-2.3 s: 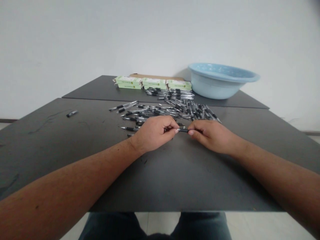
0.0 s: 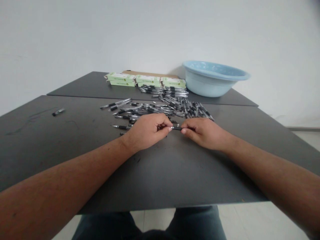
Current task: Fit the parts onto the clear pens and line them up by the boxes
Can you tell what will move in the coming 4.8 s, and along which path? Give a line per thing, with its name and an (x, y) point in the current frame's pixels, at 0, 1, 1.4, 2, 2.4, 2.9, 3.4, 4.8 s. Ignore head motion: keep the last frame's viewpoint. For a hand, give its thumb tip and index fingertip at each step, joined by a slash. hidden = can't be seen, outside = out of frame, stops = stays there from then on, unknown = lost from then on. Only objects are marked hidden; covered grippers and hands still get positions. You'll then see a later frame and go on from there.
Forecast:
clear pen with black grip: (182, 129) (181, 129) (182, 130) (182, 130) (181, 129) (181, 130) (188, 121) (185, 117)
small metal pen tip: (172, 127) (172, 128) (172, 128) (172, 128) (172, 129) (173, 129) (177, 118) (174, 115)
left hand: (168, 129)/(171, 128) (169, 129)/(170, 128) (169, 129)/(171, 129) (169, 129)/(171, 129) (169, 129)/(171, 130) (169, 129)/(171, 129) (168, 125)/(169, 118) (166, 123)/(167, 119)
right hand: (182, 131)/(182, 133) (182, 131)/(181, 132) (182, 132)/(182, 132) (182, 132)/(182, 132) (182, 132)/(181, 133) (182, 132)/(182, 135) (185, 126)/(187, 126) (183, 120)/(179, 120)

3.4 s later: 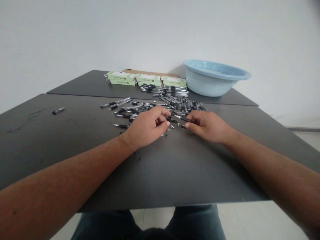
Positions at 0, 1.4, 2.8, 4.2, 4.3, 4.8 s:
right hand: (185, 125)/(187, 125) (183, 120)/(180, 119) (184, 127)/(179, 128) (189, 123)/(186, 123) stops

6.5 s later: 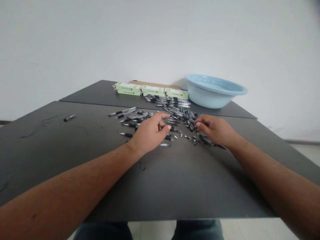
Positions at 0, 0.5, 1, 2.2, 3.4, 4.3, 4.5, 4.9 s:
clear pen with black grip: (195, 122) (175, 97) hidden hidden hidden hidden hidden hidden
left hand: (169, 127)/(169, 118) (170, 132)/(173, 127) (171, 134)/(175, 129) (167, 129)/(168, 125) (162, 125)/(165, 121) (163, 140)/(164, 141) (160, 144)/(160, 145) (159, 145)/(157, 145)
right hand: (197, 124)/(196, 127) (177, 99)/(178, 100) unknown

